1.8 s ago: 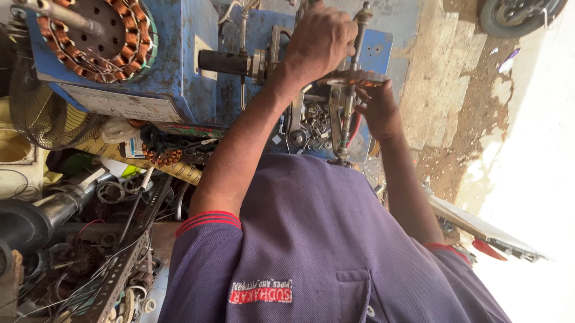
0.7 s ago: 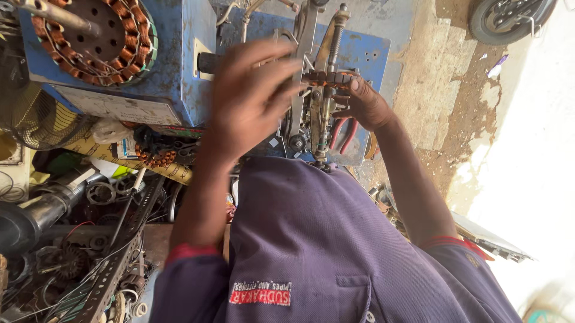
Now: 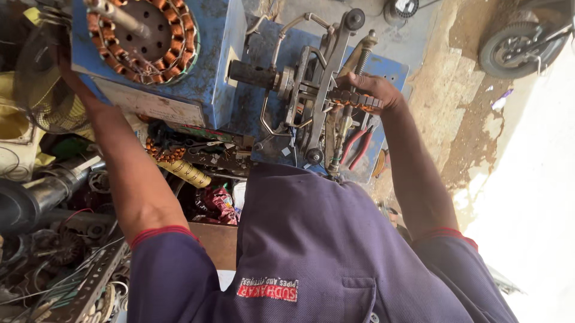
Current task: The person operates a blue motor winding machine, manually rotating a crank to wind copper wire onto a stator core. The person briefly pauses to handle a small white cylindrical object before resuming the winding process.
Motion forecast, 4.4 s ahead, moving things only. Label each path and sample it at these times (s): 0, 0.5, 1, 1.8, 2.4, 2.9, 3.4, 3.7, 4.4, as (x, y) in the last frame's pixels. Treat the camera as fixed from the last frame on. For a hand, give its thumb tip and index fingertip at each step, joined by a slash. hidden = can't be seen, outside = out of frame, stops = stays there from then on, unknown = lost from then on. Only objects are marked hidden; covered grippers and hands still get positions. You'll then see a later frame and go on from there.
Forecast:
left hand: (57, 48)/(61, 37) (124, 132)/(88, 129) (303, 122)/(298, 106) (250, 105)/(250, 67) (229, 140)/(232, 137) (128, 121)/(129, 120) (74, 39)/(91, 28) (66, 42)/(85, 26) (67, 44)/(85, 25)

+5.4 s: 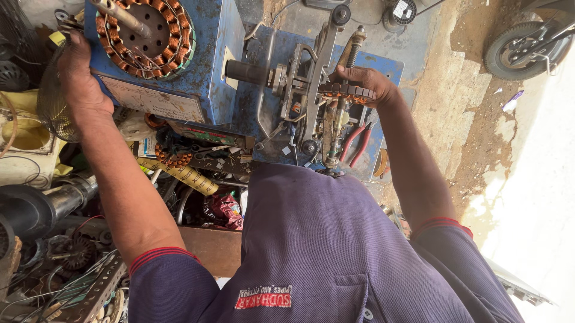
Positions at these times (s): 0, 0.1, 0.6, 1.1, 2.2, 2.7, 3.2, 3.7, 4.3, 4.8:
left hand: (77, 42)/(95, 31) (77, 41)/(95, 31) (78, 41)/(97, 32) (79, 40)/(98, 32) (81, 41)/(97, 48) (78, 40)/(96, 45) (77, 39)/(95, 45) (76, 39)/(96, 42) stops

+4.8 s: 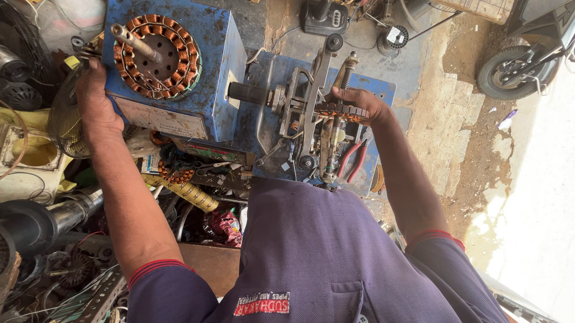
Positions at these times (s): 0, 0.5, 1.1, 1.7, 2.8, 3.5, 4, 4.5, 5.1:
left hand: (94, 65)/(111, 65) (94, 64)/(109, 66) (96, 66)/(110, 58) (97, 68)/(111, 59) (97, 68)/(109, 59) (99, 69)/(112, 62) (100, 69)/(113, 71) (104, 76)/(119, 72) (104, 76)/(120, 77)

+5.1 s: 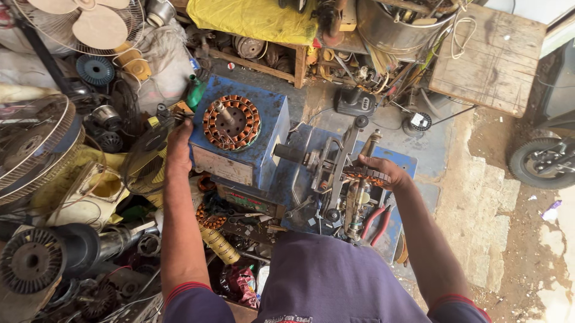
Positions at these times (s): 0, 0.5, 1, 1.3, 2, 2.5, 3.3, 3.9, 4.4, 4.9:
stator core with copper windings: (367, 175) (367, 176) (375, 173) (375, 169) (374, 169) (376, 174) (370, 177) (375, 181) (378, 173) (384, 178)
left hand: (190, 126)/(197, 128) (187, 126)/(198, 123) (193, 122)/(202, 128) (192, 123)/(201, 127) (192, 124)/(202, 128) (193, 125)/(202, 128) (184, 119)/(186, 123) (341, 204)/(339, 191) (365, 190)/(360, 187) (369, 158)/(366, 160)
right hand: (363, 156)/(350, 169) (362, 156)/(349, 168) (366, 154)/(355, 168) (366, 150)/(355, 162) (365, 151)/(354, 163) (366, 155)/(353, 167) (358, 187)/(374, 180) (369, 185)/(375, 175) (370, 181)/(370, 171) (376, 181)/(387, 159)

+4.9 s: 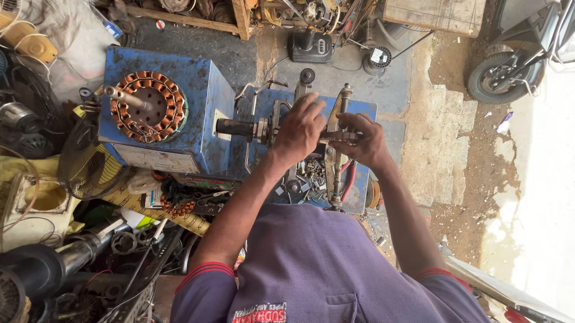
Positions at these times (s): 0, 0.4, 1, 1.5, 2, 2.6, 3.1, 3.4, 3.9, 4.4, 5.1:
stator core with copper windings: (341, 136) (337, 139) (336, 137) (340, 141) (338, 141) (327, 136) (325, 136) (331, 135) stops
left hand: (322, 119)/(319, 121) (309, 137)/(308, 139) (326, 163)/(320, 163) (327, 167)/(326, 172) (281, 140)/(286, 130) (283, 138)/(288, 129) (281, 137)/(288, 127) (230, 173)/(216, 151) (94, 124)/(103, 114) (236, 191)/(231, 180) (246, 189)/(241, 181)
right hand: (331, 143)/(340, 117) (334, 149)/(327, 137) (335, 149)/(334, 134) (374, 142)/(351, 134) (362, 144)/(345, 136) (344, 138)/(332, 133) (340, 138)/(325, 135) (363, 99)/(336, 110) (323, 122)/(313, 133) (321, 119)/(313, 128) (319, 116)/(312, 127)

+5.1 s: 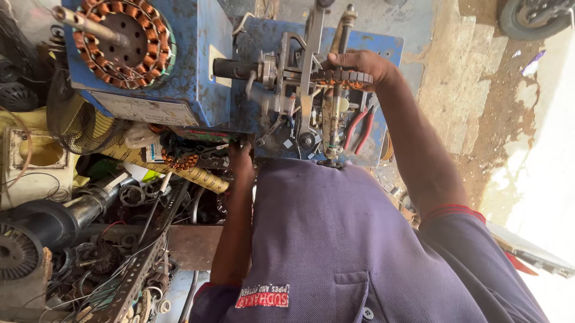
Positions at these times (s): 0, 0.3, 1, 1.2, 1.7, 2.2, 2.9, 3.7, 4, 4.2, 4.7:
left hand: (249, 143)/(243, 134) (243, 140)/(232, 133) (63, 38)/(81, 58) (71, 50)/(89, 45) (71, 61)/(86, 48) (70, 60)/(83, 56) (72, 60)/(83, 51) (69, 60)/(82, 48) stops

